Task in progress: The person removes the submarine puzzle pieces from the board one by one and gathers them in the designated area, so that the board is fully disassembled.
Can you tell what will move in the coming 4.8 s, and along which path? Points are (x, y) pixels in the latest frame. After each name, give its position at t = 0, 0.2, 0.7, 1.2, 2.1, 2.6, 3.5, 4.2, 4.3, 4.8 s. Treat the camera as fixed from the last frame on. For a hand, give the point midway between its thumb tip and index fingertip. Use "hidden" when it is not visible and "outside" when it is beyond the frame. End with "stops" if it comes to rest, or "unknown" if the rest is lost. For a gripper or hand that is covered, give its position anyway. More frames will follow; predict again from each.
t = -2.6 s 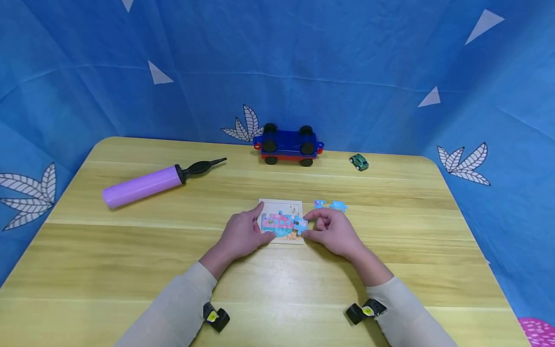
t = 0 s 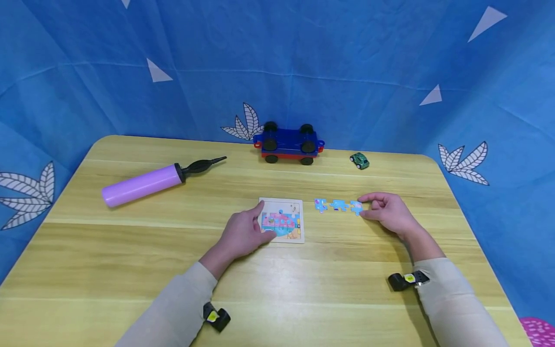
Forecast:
right hand: (359, 206) (359, 207) (360, 206) (359, 209) (322, 223) (291, 216) (275, 220) stops

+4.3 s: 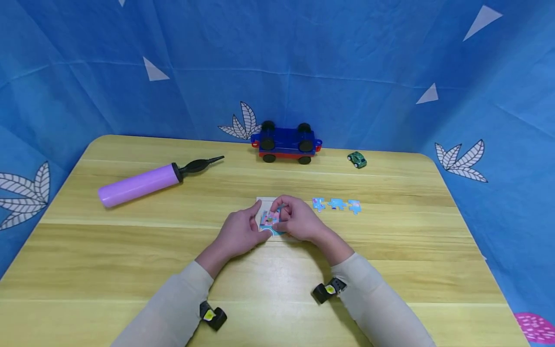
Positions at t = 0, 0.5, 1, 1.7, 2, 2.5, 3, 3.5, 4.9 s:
pink puzzle piece with blue edge: (270, 218) (268, 219) (267, 219) (266, 220) (266, 221) (268, 220) (292, 224) (312, 226) (321, 220)
right hand: (274, 219) (273, 220) (271, 220) (271, 220) (271, 222) (272, 221) (294, 226) (316, 227) (326, 220)

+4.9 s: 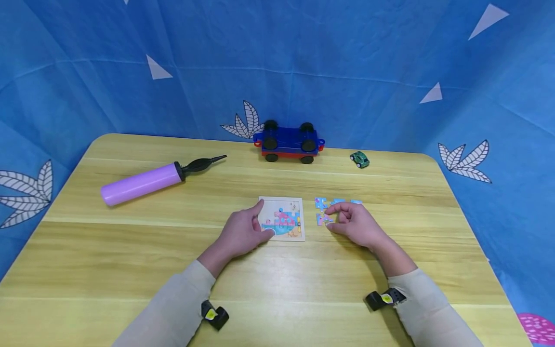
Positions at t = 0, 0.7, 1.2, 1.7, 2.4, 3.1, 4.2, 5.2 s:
right hand: (328, 220) (327, 220) (328, 220) (326, 220) (296, 217) (284, 218) (283, 220) (282, 223)

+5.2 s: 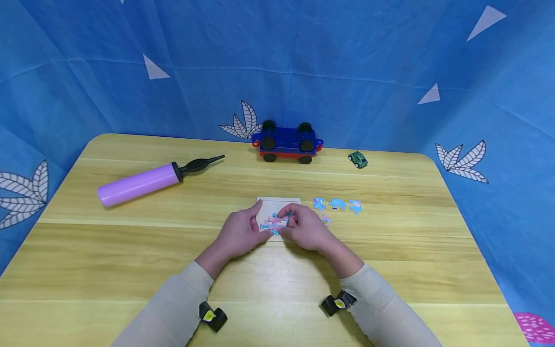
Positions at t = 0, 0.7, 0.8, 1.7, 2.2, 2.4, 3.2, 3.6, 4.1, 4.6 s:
pink puzzle piece with blue tabs: (277, 223) (285, 223) (289, 223) (328, 223) (340, 221) stops
right hand: (280, 223) (290, 223) (295, 224) (333, 224) (344, 221) (345, 222) (344, 221) (328, 222) (303, 224) (289, 220)

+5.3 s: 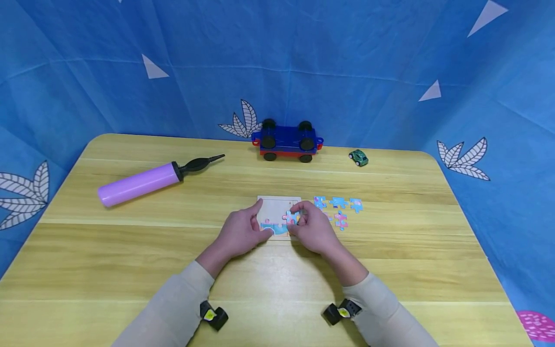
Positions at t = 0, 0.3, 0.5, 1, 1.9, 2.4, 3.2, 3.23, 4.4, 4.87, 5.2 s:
blue, pink and yellow puzzle piece: (291, 218) (292, 218) (291, 219) (289, 221) (285, 228) (297, 235) (339, 240) (341, 239) (357, 220) stops
right hand: (291, 218) (291, 218) (290, 219) (290, 220) (291, 229) (303, 237) (344, 242) (345, 241) (362, 222) stops

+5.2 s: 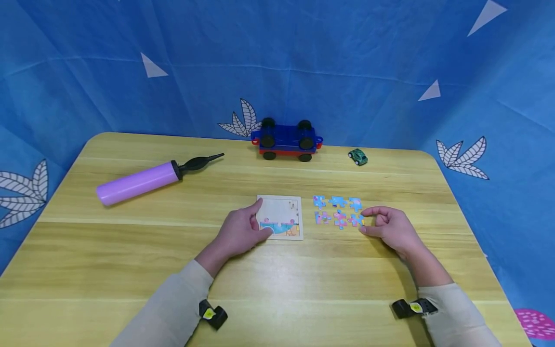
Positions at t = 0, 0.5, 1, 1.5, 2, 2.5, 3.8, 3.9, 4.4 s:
right hand: (361, 221) (356, 223) (322, 225) (288, 223) (273, 223) (270, 226) (271, 231) stops

